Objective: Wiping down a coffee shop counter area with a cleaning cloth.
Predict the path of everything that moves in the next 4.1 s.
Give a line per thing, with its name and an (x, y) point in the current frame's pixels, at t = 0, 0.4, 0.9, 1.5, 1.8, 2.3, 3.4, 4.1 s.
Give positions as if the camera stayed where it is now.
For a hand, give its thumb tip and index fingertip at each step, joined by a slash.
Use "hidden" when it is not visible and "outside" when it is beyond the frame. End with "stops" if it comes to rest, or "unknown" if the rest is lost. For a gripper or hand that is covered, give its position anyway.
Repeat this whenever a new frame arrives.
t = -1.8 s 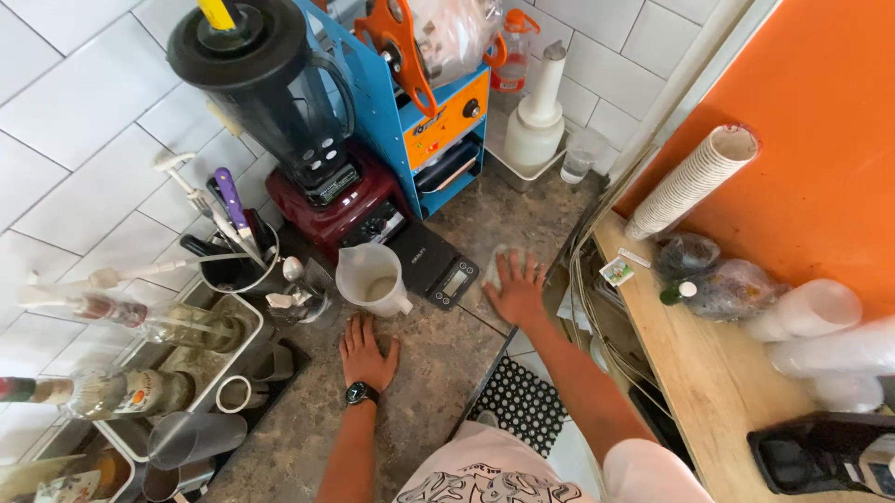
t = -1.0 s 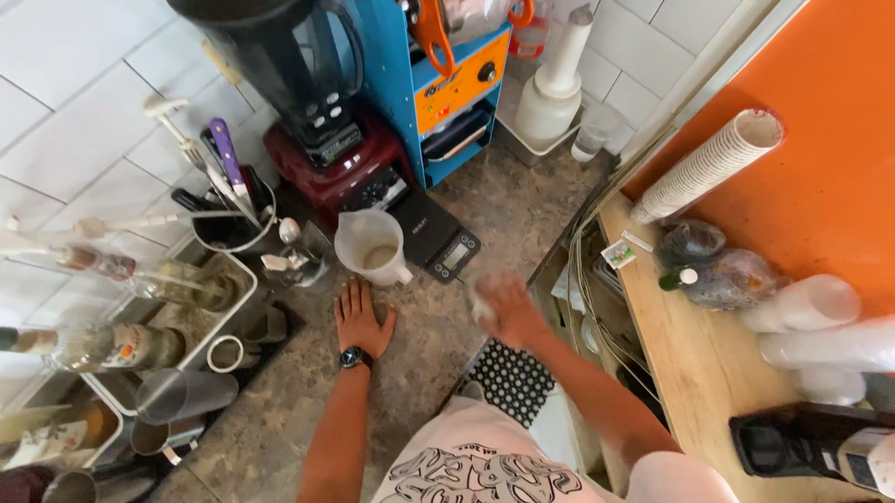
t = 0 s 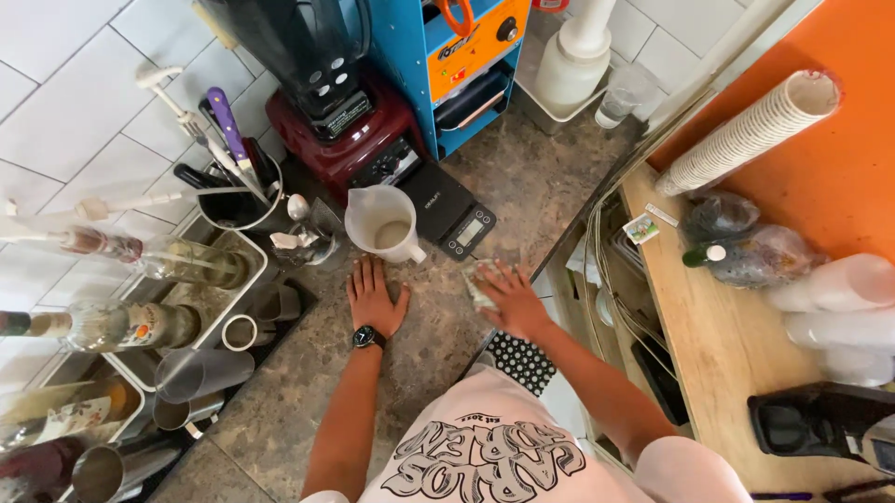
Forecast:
pale green cleaning cloth: (481, 284) (470, 241) (482, 243) (464, 239) (464, 244) (485, 227) (549, 194) (553, 175)
right hand: (477, 305)/(475, 273) (474, 258)/(467, 229) (486, 265)/(481, 240) (462, 256)/(466, 233) (464, 264)/(463, 239) (473, 251)/(479, 227) (524, 210)/(546, 182) (535, 186)/(553, 156)

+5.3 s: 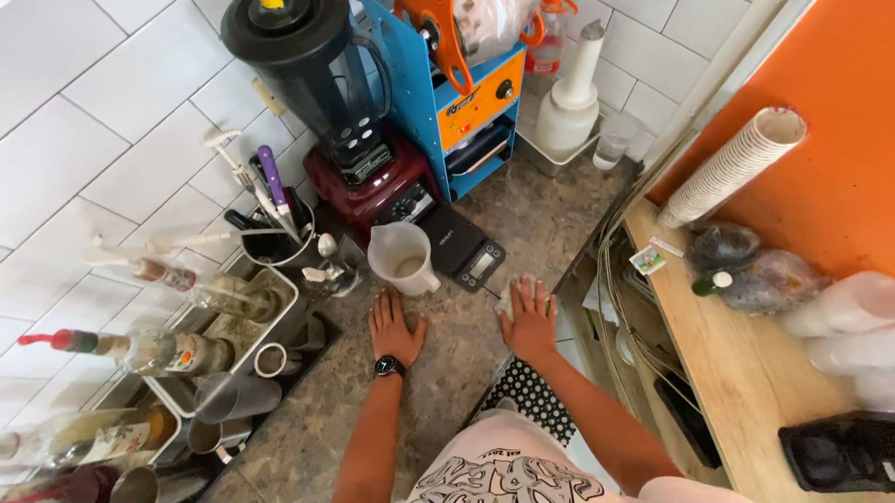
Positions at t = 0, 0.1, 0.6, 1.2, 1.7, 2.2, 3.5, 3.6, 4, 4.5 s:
pale green cleaning cloth: (515, 298) (485, 325) (465, 349) (434, 383) (432, 387) (436, 385) (452, 341) (423, 352) (485, 327) (483, 329)
left hand: (425, 315)/(396, 292) (423, 315)/(394, 295) (413, 364)/(394, 336) (408, 368)/(394, 340) (407, 371)/(393, 340) (403, 365)/(394, 340) stops
right hand: (496, 314)/(507, 284) (477, 344)/(480, 312) (457, 362)/(463, 325) (436, 409)/(432, 374) (431, 410)/(433, 371) (432, 408)/(429, 372) (437, 360)/(446, 325) (416, 380)/(422, 345) (468, 348)/(481, 317) (477, 352)/(474, 320)

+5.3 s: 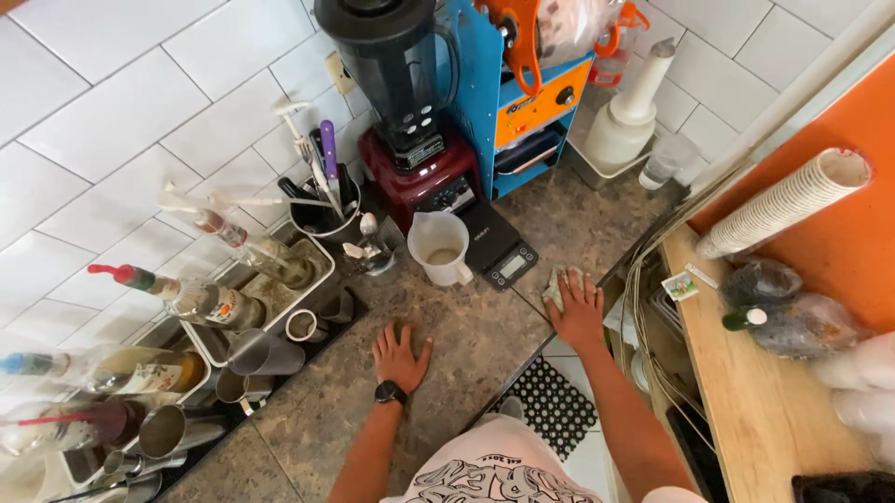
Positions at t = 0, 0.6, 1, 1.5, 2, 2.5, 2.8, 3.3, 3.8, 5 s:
pale green cleaning cloth: (559, 288) (551, 303) (539, 306) (572, 263) (569, 252) (548, 218) (566, 202) (562, 269) (535, 302) (525, 324)
left hand: (432, 340)/(411, 326) (430, 336)/(416, 318) (425, 330)/(404, 314) (430, 314)/(410, 294) (435, 307)/(416, 285) (436, 306)/(417, 284) (436, 305)/(416, 284) (436, 309)/(416, 286) (435, 310)/(416, 287) (444, 321)/(416, 288)
right hand: (543, 303)/(556, 276) (539, 318)/(548, 287) (532, 318)/(540, 288) (555, 271)/(570, 249) (553, 260)/(571, 235) (535, 221)/(553, 205) (550, 208)/(572, 192) (553, 276)/(565, 251) (529, 312)/(536, 282) (511, 346)/(523, 311)

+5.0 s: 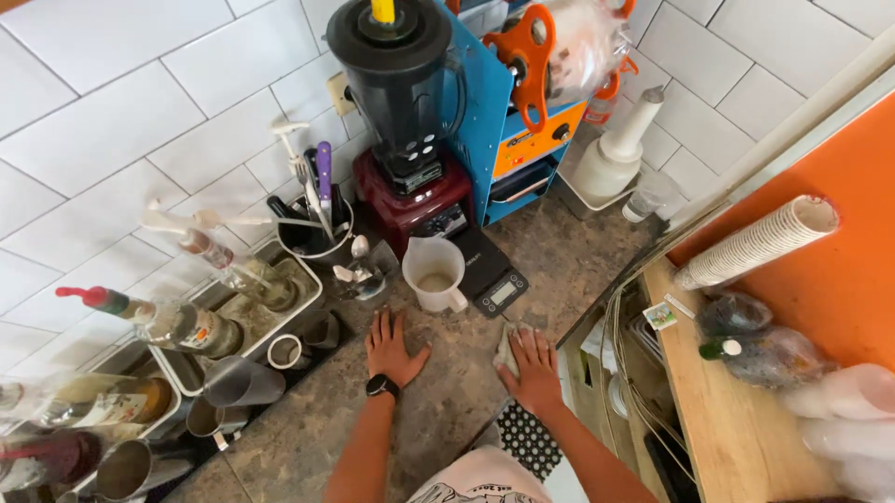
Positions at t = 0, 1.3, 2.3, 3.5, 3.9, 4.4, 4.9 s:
pale green cleaning cloth: (510, 348) (455, 383) (394, 335) (403, 338) (414, 367) (446, 390) (441, 376)
left hand: (429, 344)/(402, 309) (458, 396)/(445, 356) (411, 351)/(385, 323) (413, 354)/(392, 324) (416, 385)/(407, 352) (446, 405)/(441, 371) (444, 395)/(430, 357)

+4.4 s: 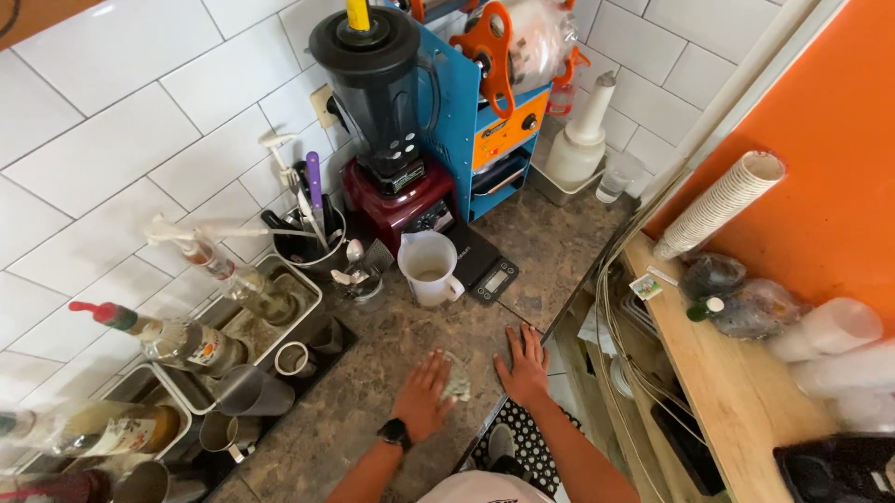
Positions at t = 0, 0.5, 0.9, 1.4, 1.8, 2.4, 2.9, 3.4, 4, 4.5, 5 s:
pale green cleaning cloth: (450, 377) (444, 365) (414, 337) (410, 382) (450, 377) (458, 368) (415, 342) (398, 347) (406, 362) (430, 392) (461, 395)
left hand: (452, 392)/(443, 359) (448, 383)/(431, 348) (423, 351)/(402, 323) (423, 398)/(400, 368) (455, 392)/(437, 356) (463, 382)/(447, 346) (426, 360)/(405, 332) (408, 362)/(387, 332) (416, 375)/(394, 346) (436, 406)/(420, 375) (462, 401)/(452, 364)

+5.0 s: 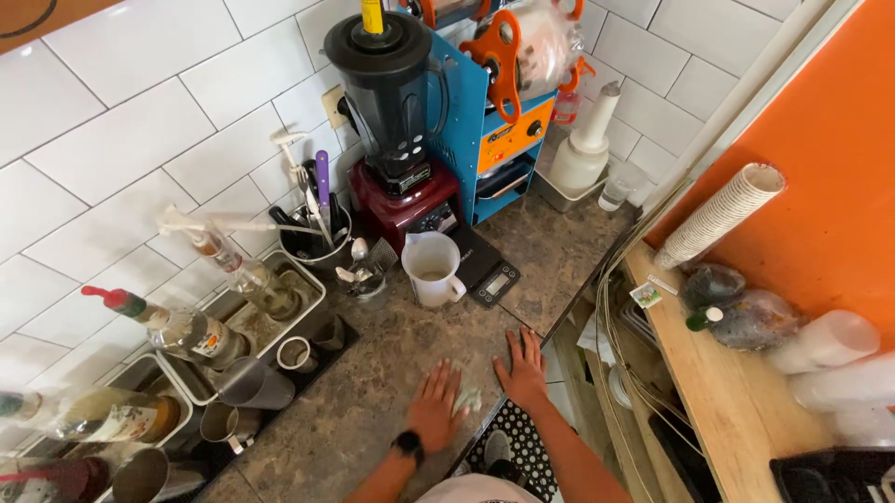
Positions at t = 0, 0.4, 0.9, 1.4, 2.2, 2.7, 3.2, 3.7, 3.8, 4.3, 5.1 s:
pale green cleaning cloth: (461, 395) (413, 338) (403, 365) (451, 398) (412, 369) (450, 400) (451, 372) (408, 344) (431, 357) (402, 341) (437, 360)
left hand: (463, 402)/(453, 365) (425, 353)/(402, 326) (413, 382)/(395, 351) (451, 415)/(446, 376) (417, 386)/(401, 354) (448, 413)/(439, 375) (453, 391)/(436, 351) (419, 363)/(397, 336) (436, 376)/(419, 343) (412, 360)/(390, 333) (443, 380)/(424, 349)

